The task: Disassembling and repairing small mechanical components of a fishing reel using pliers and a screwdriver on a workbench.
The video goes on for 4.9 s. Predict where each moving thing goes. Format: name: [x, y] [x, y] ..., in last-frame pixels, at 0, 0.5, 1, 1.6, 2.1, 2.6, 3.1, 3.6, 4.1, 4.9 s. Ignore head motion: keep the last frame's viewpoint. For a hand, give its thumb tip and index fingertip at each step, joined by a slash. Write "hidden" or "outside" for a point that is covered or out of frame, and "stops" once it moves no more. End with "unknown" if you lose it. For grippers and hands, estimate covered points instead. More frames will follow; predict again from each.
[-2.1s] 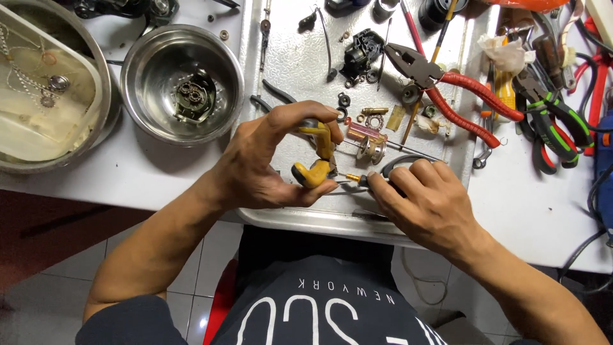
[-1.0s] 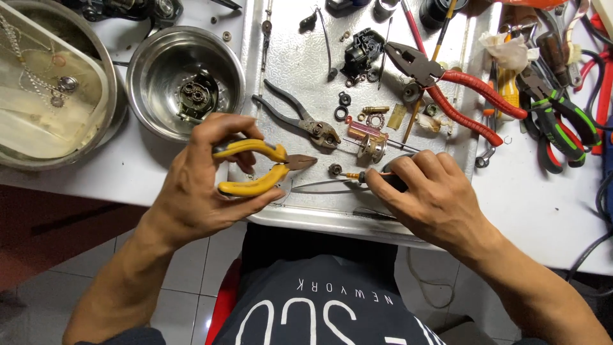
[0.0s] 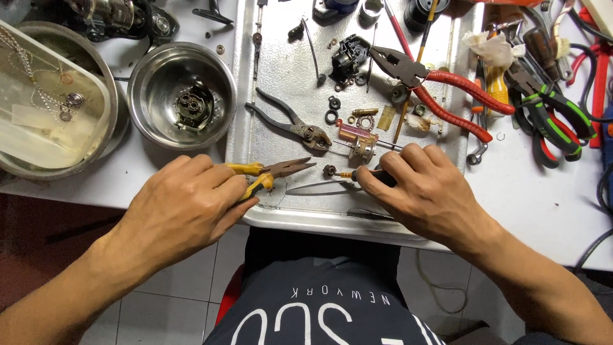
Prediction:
yellow-handled needle-nose pliers: [263, 176] [267, 183] [272, 189] stops
grey-handled slip-joint pliers: [292, 127] [292, 127] [292, 127] [299, 139] [301, 144] [305, 148] [305, 145] [308, 146] [308, 151] [324, 135]
black and orange screwdriver with gold collar: [358, 175] [355, 171] [362, 167] [361, 161] [353, 155] [347, 162] [350, 158] [350, 155] [353, 154] [406, 146]
small round metal reel part: [329, 172] [329, 172] [336, 167] [336, 158] [330, 154] [326, 156] [327, 152] [327, 150] [328, 150] [357, 142]
left hand: [254, 203]/[230, 199] [264, 220]/[244, 195] [273, 199]/[257, 173] [276, 130]/[276, 136] [277, 137]/[278, 141] [284, 140]/[279, 150] [280, 146]/[294, 128] [286, 155]/[303, 128] [303, 132]/[291, 135] [321, 134]/[311, 125]
right hand: [382, 174]/[362, 169] [367, 176]/[360, 163] [369, 176]/[368, 159] [375, 164]/[368, 149] [363, 159]/[359, 145] [366, 160]/[349, 154] [366, 160]/[355, 151] [370, 159]/[356, 145] [365, 159]/[356, 145] [406, 157]/[408, 138]

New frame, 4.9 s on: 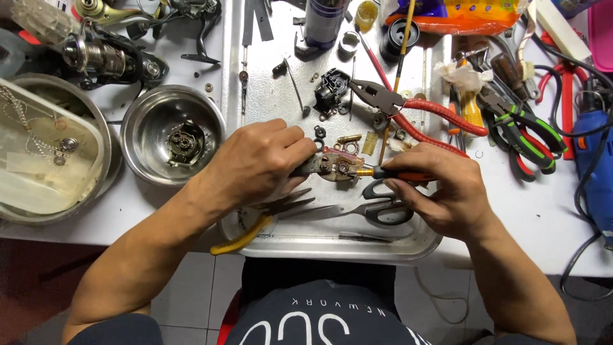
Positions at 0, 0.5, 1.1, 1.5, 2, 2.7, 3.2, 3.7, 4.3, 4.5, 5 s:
grey-handled slip-joint pliers: [311, 165] [307, 164] [309, 170] [313, 174] [314, 179] [309, 178] [307, 174] [310, 181] [320, 181] [321, 182] [326, 188]
black and orange screwdriver with gold collar: [388, 173] [400, 165] [387, 179] [373, 180] [376, 172] [385, 162] [405, 149] [383, 190] [357, 183] [362, 179] [360, 163]
small round metal reel part: [344, 168] [341, 167] [338, 172] [338, 175] [337, 182] [338, 185] [340, 180] [339, 186] [341, 184] [339, 184] [342, 193]
left hand: [308, 163]/[298, 155] [302, 173]/[296, 155] [293, 143]/[284, 163] [296, 146]/[287, 164] [294, 150]/[285, 173] [309, 162]/[289, 167] [307, 158]/[296, 161] [301, 148]/[288, 165] [306, 148]/[288, 173] [303, 148]/[289, 175] [309, 158]/[297, 178]
right hand: [389, 184]/[389, 166] [404, 172]/[405, 155] [387, 190]/[391, 175] [380, 187]/[374, 176] [373, 184]/[371, 172] [387, 163]/[379, 159] [414, 151]/[404, 141] [388, 199]/[386, 185] [363, 196]/[376, 191] [360, 183]/[379, 185] [344, 174]/[375, 176]

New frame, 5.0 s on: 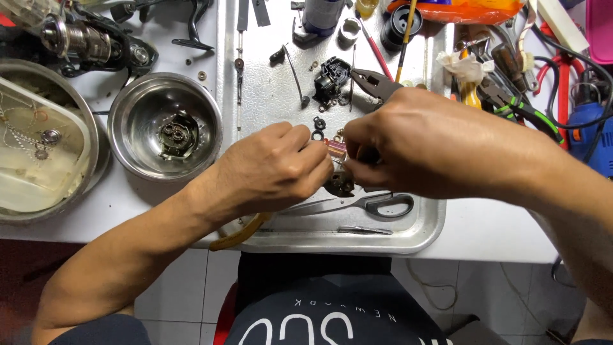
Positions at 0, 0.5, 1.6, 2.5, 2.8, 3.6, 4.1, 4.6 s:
grey-handled slip-joint pliers: [329, 181] [315, 175] [316, 159] [312, 150] [305, 146] [304, 148] [313, 157] [318, 160]
black and orange screwdriver with gold collar: [364, 155] [386, 139] [383, 183] [360, 173] [359, 173] [385, 154] [399, 164] [376, 164]
small round metal reel part: [345, 186] [342, 185] [342, 162] [337, 147] [334, 140] [336, 140] [337, 156] [342, 158]
left hand: [311, 150]/[298, 171] [312, 148]/[291, 162] [301, 120]/[281, 157] [284, 125]/[284, 145] [274, 130]/[277, 145] [299, 162]/[285, 145] [285, 130]/[281, 154] [299, 129]/[284, 159]
right hand: [347, 167]/[379, 169] [373, 158]/[374, 153] [387, 197]/[384, 182] [354, 187]/[361, 171] [353, 186]/[355, 178] [382, 166]/[378, 139] [394, 170]/[396, 149] [374, 166]/[374, 156]

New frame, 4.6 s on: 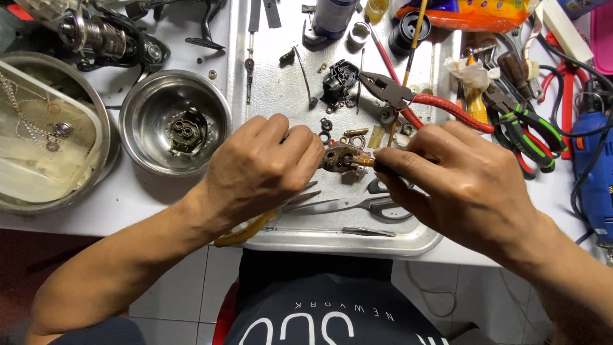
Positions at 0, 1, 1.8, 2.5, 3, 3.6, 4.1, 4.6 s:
grey-handled slip-joint pliers: [325, 160] [330, 157] [324, 164] [322, 168] [320, 171] [315, 155] [318, 154] [310, 157]
black and orange screwdriver with gold collar: [381, 166] [383, 155] [391, 153] [395, 154] [393, 158] [401, 159] [374, 165] [376, 162]
small round metal reel part: [348, 159] [349, 160] [353, 169] [355, 173] [357, 174] [342, 152] stops
left hand: [307, 129]/[291, 159] [317, 129]/[296, 159] [317, 134]/[297, 159] [307, 143]/[299, 162] [319, 186]/[313, 159] [281, 139]/[288, 153] [285, 137]/[288, 156] [304, 167]/[285, 159]
right hand: [379, 167]/[379, 158] [382, 159]/[378, 146] [394, 163]/[378, 143] [399, 160]/[378, 148] [396, 161]/[376, 151] [399, 170]/[393, 148] [375, 170]/[369, 153] [378, 169]/[369, 149]

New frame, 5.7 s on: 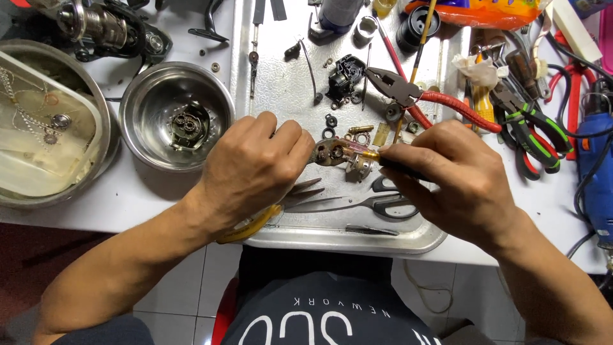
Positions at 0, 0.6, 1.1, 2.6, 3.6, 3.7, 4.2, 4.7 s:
grey-handled slip-joint pliers: [317, 153] [325, 161] [319, 161] [320, 162] [320, 162] [320, 163] [321, 167] [308, 164]
black and orange screwdriver with gold collar: [390, 161] [375, 163] [383, 162] [363, 165] [388, 173] [383, 170] [372, 175] [391, 154]
small round metal reel part: [337, 152] [347, 162] [341, 162] [339, 164] stops
left hand: [287, 129]/[284, 152] [304, 135]/[294, 155] [298, 133]/[290, 156] [301, 134]/[291, 156] [296, 130]/[292, 150] [296, 133]/[296, 147] [302, 136]/[288, 160] [306, 168]/[301, 155]
right hand: [385, 168]/[384, 150] [380, 174]/[371, 155] [383, 172]/[377, 150] [371, 175]/[360, 155] [390, 182]/[384, 166] [388, 185]/[381, 166] [378, 186]/[368, 181] [398, 169]/[381, 149]

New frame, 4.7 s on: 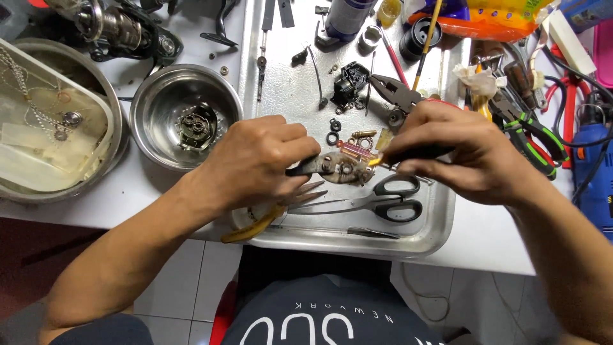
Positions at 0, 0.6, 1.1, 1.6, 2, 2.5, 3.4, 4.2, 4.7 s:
grey-handled slip-joint pliers: [312, 166] [325, 169] [322, 167] [320, 171] [321, 169] [320, 168] [319, 168] [323, 177] [321, 181]
black and orange screwdriver with gold collar: [395, 156] [401, 172] [388, 167] [403, 149] [409, 166] [386, 170] [407, 167] [405, 172] [403, 170]
small round metal reel part: [346, 170] [354, 150] [352, 148] [349, 154] [346, 152] [346, 147] [346, 149] [355, 163] [354, 167]
left hand: [310, 170]/[305, 157] [341, 181]/[329, 207] [339, 181]/[324, 205] [335, 188]/[317, 210] [332, 187]/[322, 213] [339, 182]/[325, 207] [338, 184]/[320, 206] [342, 194]/[323, 215] [338, 199]/[312, 217]
right hand: [401, 171]/[385, 151] [394, 179]/[403, 162] [379, 175]/[386, 163] [393, 155]/[392, 144] [400, 172]/[405, 156] [374, 180]/[385, 164] [399, 174]/[409, 161] [401, 184]/[403, 164] [399, 179]/[399, 163]

